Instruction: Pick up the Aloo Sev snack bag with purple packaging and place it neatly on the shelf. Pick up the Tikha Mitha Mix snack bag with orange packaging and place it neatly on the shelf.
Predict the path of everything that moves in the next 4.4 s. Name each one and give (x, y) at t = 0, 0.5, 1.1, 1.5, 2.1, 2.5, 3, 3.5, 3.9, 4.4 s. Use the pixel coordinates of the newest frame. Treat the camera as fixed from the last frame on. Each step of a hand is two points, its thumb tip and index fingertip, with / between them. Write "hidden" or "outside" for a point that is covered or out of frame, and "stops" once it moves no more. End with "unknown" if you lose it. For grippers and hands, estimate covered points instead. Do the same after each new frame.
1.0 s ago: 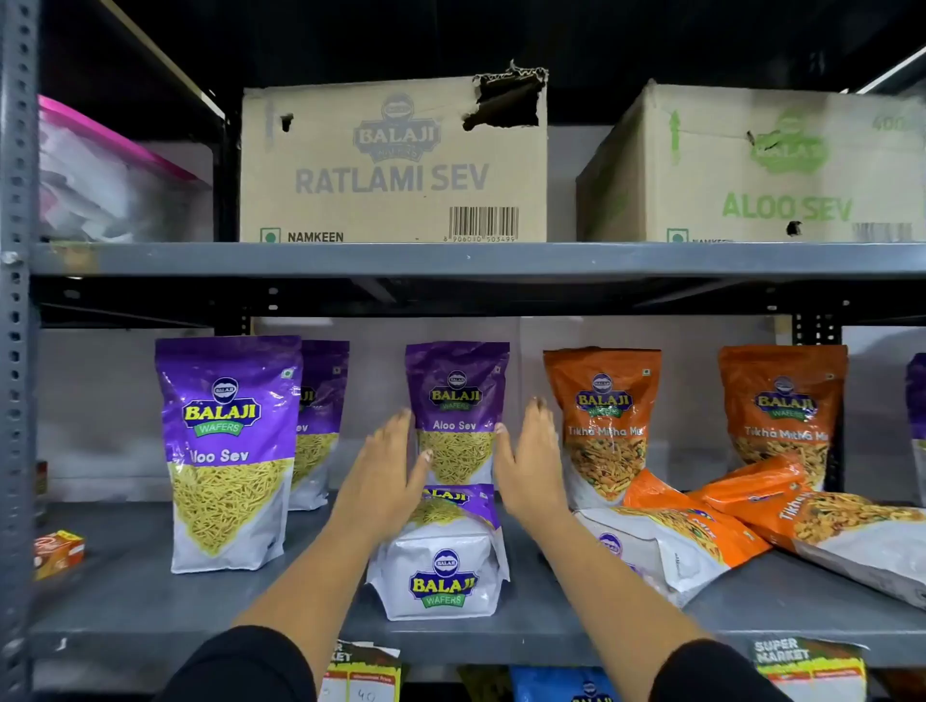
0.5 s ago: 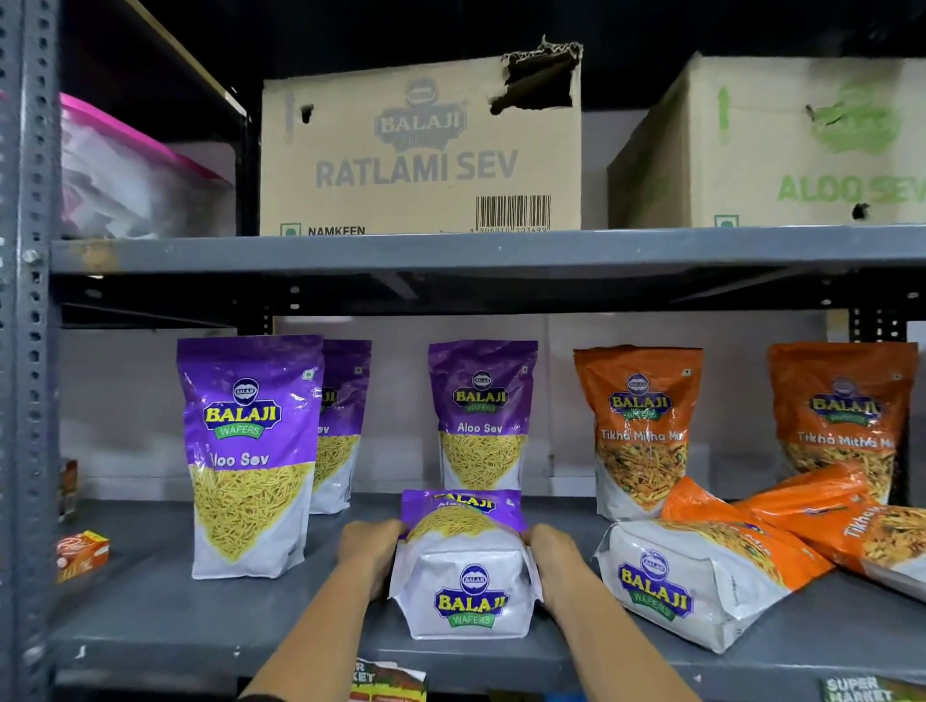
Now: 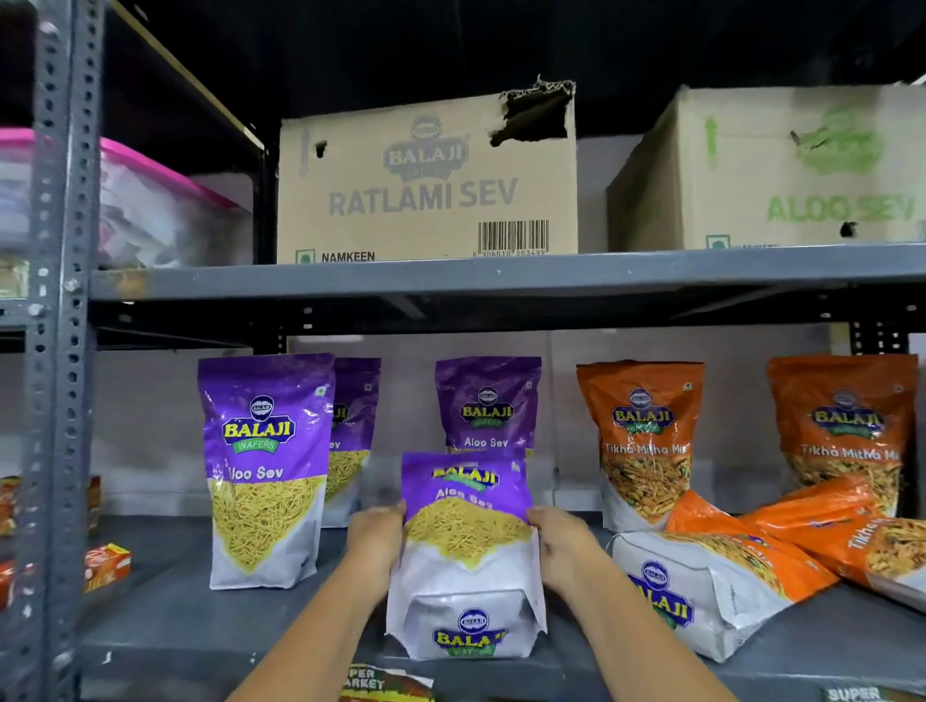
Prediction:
purple Aloo Sev snack bag: (466, 547) (477, 459) (448, 465) stops
orange Tikha Mitha Mix snack bag: (719, 575) (719, 575) (719, 575) (719, 575) (719, 577) (723, 507) (675, 470) (659, 478) stops
orange Tikha Mitha Mix snack bag: (865, 547) (865, 547) (865, 547) (865, 547) (865, 547) (865, 547) (865, 547) (865, 547) (865, 547) (888, 573)
left hand: (404, 507)/(408, 513) (396, 432)/(406, 436) (380, 445)/(389, 449) (422, 463)/(387, 437) (669, 518)/(642, 520) (641, 445)/(641, 458) (586, 467)/(597, 473) (580, 471)/(592, 484) (794, 511)/(790, 492) (834, 513)/(830, 521)
right hand: (520, 529)/(512, 518) (544, 452)/(523, 431) (510, 458)/(496, 447) (597, 451)/(593, 435) (789, 595)/(785, 577) (779, 534)/(753, 524) (735, 454)/(717, 451) (721, 463)/(715, 462) (865, 488)/(856, 496) outside

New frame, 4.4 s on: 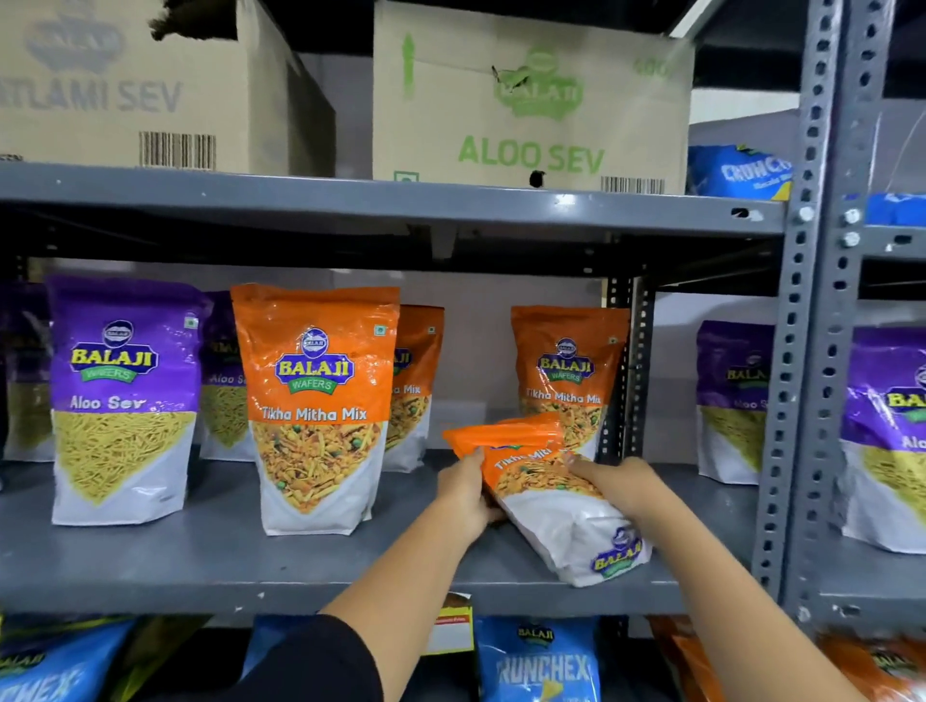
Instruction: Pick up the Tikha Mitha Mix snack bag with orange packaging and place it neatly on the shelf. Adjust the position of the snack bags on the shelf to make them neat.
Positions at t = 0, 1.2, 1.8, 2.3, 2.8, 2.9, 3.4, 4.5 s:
purple Aloo Sev snack bag: (124, 404) (124, 404) (124, 404) (124, 404) (124, 404) (124, 404) (124, 404) (165, 406)
orange Tikha Mitha Mix snack bag: (317, 412) (317, 412) (317, 412) (317, 412) (322, 413) (324, 414) (370, 414) (340, 412)
orange Tikha Mitha Mix snack bag: (550, 498) (512, 423) (572, 423) (581, 421) (596, 425) stops
left hand: (489, 447)/(496, 454) (511, 524)/(486, 469) (586, 519)/(545, 464) (589, 516)/(567, 470) (257, 469)/(274, 463) (266, 470)/(290, 466) (304, 475)/(327, 476) (74, 459)/(102, 467)
right hand: (563, 458)/(589, 483) (542, 492)/(544, 474) (604, 461)/(606, 452) (606, 461)/(607, 450) (367, 483)/(392, 452) (344, 484)/(371, 450) (379, 482)/(407, 450) (156, 482)/(195, 450)

